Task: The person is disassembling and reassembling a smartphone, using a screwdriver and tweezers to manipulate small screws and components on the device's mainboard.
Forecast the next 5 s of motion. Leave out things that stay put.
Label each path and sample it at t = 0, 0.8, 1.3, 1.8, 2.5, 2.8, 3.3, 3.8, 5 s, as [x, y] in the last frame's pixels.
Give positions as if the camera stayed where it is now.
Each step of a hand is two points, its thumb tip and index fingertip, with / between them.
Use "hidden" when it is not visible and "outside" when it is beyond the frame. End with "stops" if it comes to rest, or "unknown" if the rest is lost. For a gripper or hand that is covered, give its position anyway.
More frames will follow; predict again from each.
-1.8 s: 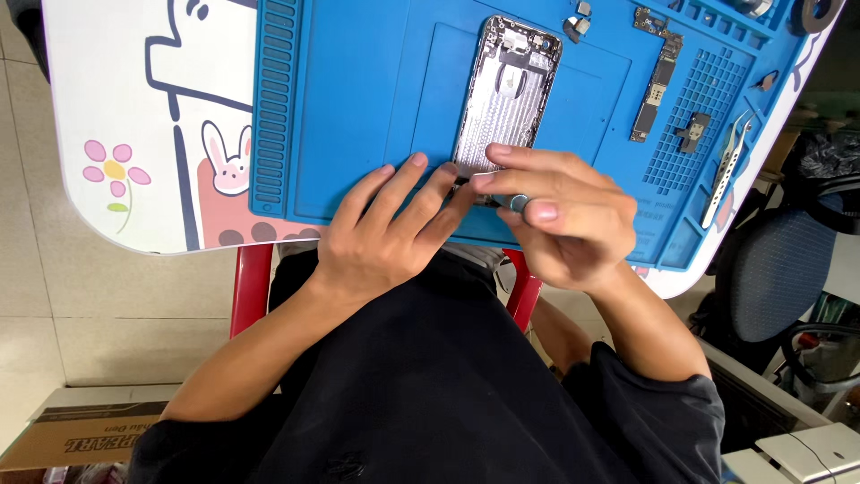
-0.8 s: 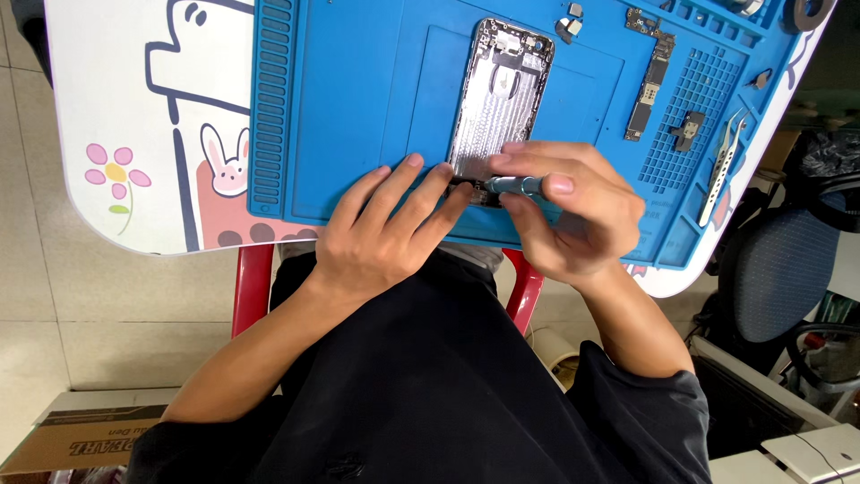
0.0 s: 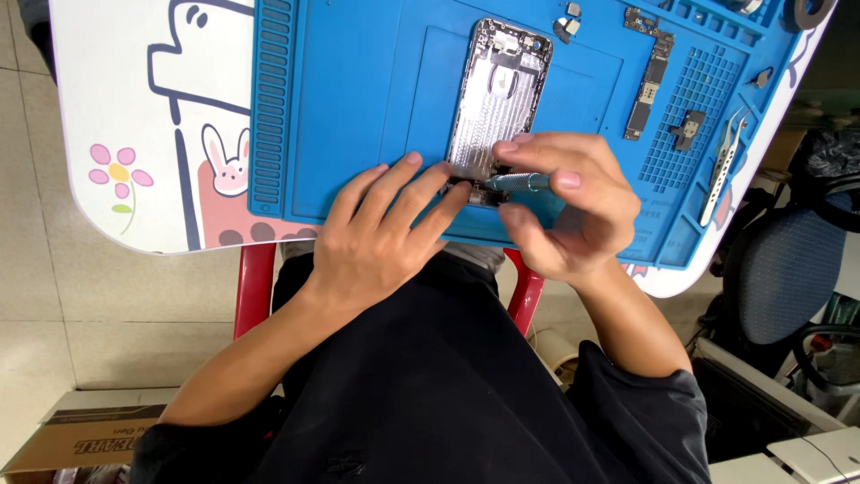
right hand: [518, 192]/[555, 180] [526, 193]/[568, 161] [507, 176]/[562, 161] [523, 188]/[566, 168] [502, 197]/[560, 180] [523, 188]/[566, 168] [519, 182]/[546, 166] [517, 191]/[552, 164] [514, 180]/[543, 149]

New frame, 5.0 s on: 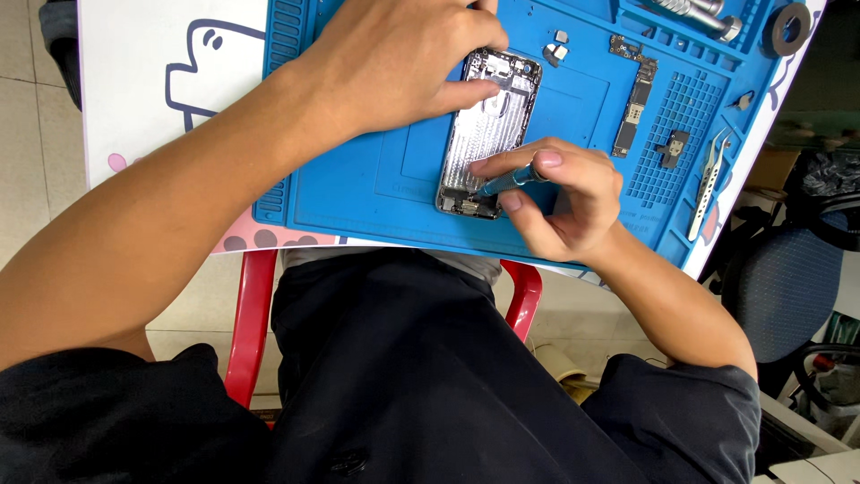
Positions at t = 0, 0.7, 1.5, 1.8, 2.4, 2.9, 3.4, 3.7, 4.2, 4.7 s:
teal precision screwdriver: [509, 180] [514, 183] [542, 170] [494, 161] [417, 145] [409, 145] [431, 141] [459, 136] [559, 125] [515, 176]
right hand: [509, 187]/[535, 157] [494, 198]/[538, 162] [523, 181]/[591, 147] [481, 171]/[537, 127] [408, 159]/[447, 120] [398, 160]/[435, 117] [415, 155]/[455, 110] [443, 150]/[491, 104] [544, 127]/[639, 86] [495, 190]/[561, 161]

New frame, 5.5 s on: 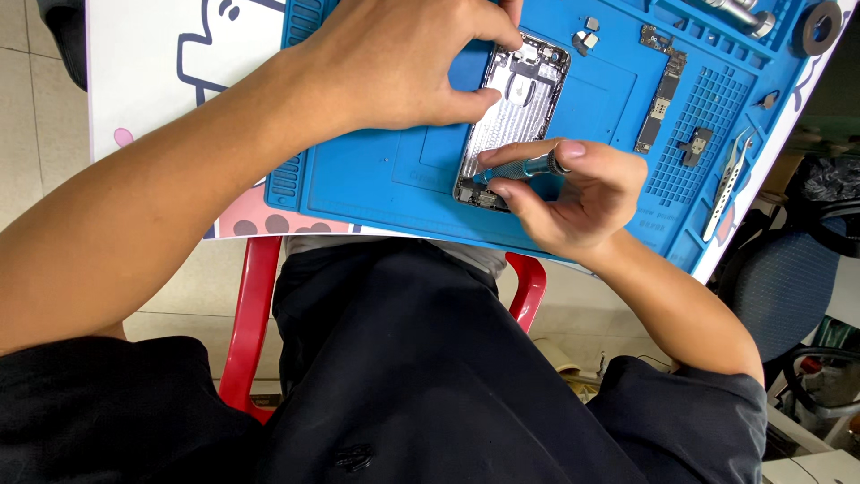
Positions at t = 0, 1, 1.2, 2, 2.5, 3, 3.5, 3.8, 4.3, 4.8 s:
teal precision screwdriver: [517, 168] [507, 170] [504, 171] [491, 183] [479, 198] [489, 189] [486, 178] [500, 191] [493, 180] [485, 186]
right hand: [498, 186]/[564, 151] [490, 182]/[550, 152] [486, 182]/[542, 155] [474, 203]/[531, 179] [481, 200]/[497, 205] [485, 207]/[522, 187] [476, 188]/[514, 176] [470, 213]/[508, 202] [477, 197]/[529, 167] [477, 201]/[504, 197]

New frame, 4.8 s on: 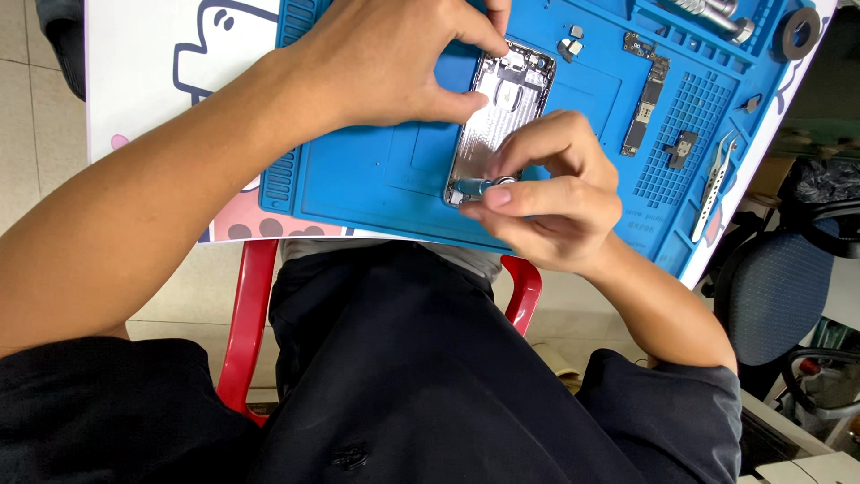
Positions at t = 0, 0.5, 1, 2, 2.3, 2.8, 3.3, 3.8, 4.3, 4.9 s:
teal precision screwdriver: [476, 187] [486, 189] [480, 180] [478, 184] [478, 177] [498, 164] [493, 158] [397, 126] [387, 114] [393, 111]
left hand: [483, 97]/[493, 55] [483, 96]/[495, 54] [483, 97]/[493, 55] [485, 99]/[495, 57] [482, 97]/[493, 58] [482, 99]/[494, 54] [483, 95]/[498, 49] [329, 98]/[326, 94] [325, 151]/[324, 158] [313, 132]/[300, 174]
right hand: [468, 201]/[494, 197] [471, 203]/[517, 189] [466, 185]/[505, 172] [463, 200]/[499, 188] [477, 192]/[500, 179] [495, 174]/[532, 145] [484, 168]/[551, 137] [395, 136]/[430, 93] [381, 123]/[415, 73] [388, 121]/[424, 72]

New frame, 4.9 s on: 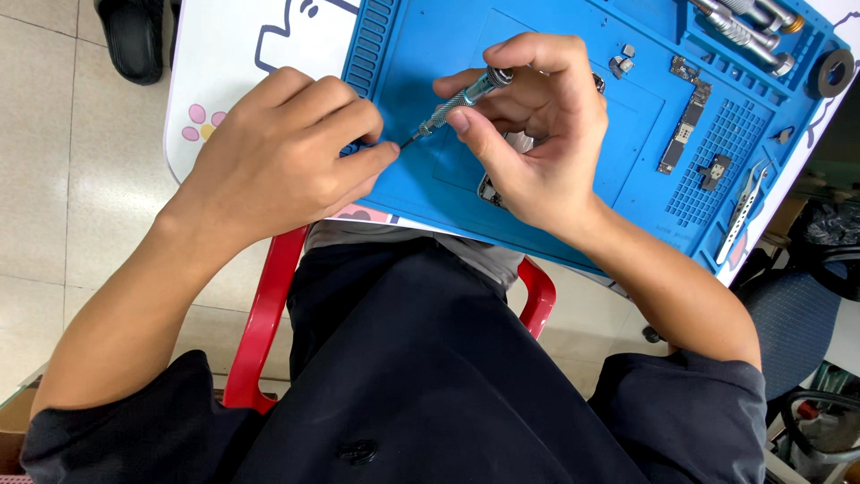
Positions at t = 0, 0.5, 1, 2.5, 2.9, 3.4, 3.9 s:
teal precision screwdriver: [457, 105] [524, 104] [654, 189] [567, 221] [595, 198] [640, 144] [669, 174]
curved metal tweezers: [743, 212] [743, 212] hidden [656, 264] [621, 231] [656, 178] [695, 218]
left hand: [377, 118]/[359, 156] [383, 131]/[376, 153] [436, 113]/[435, 117] [531, 67]/[563, 45] stops
right hand: [455, 113]/[500, 67] [523, 109]/[586, 66] [668, 143]/[675, 112] [633, 249]/[646, 225] [601, 215]/[607, 225] [635, 169]/[638, 188] [668, 200]/[661, 209]

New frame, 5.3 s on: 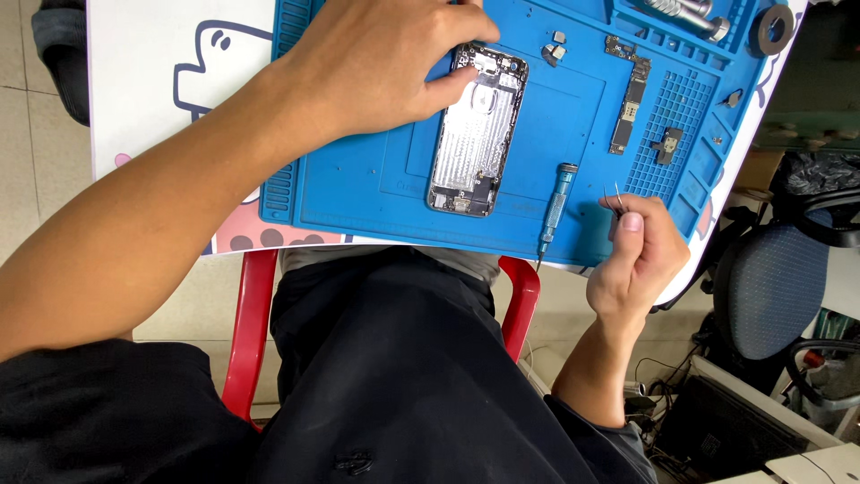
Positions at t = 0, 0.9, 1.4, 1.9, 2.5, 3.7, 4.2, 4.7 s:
curved metal tweezers: [623, 211] [491, 214] [473, 211] [471, 207] [453, 206] [396, 178] stops
small flat metal bracket: hidden [451, 190] [451, 190] [448, 185] [422, 180] [348, 161] stops
left hand: [473, 68]/[485, 33] [454, 148]/[459, 131] [451, 178]/[436, 169] [442, 192]/[436, 179] [456, 118]/[469, 112] [451, 100]/[453, 89] stops
right hand: [636, 216]/[605, 201] [499, 216]/[503, 217] [488, 218]/[477, 216] [483, 217]/[481, 209] [461, 216]/[458, 210] [411, 184]/[407, 183] stops

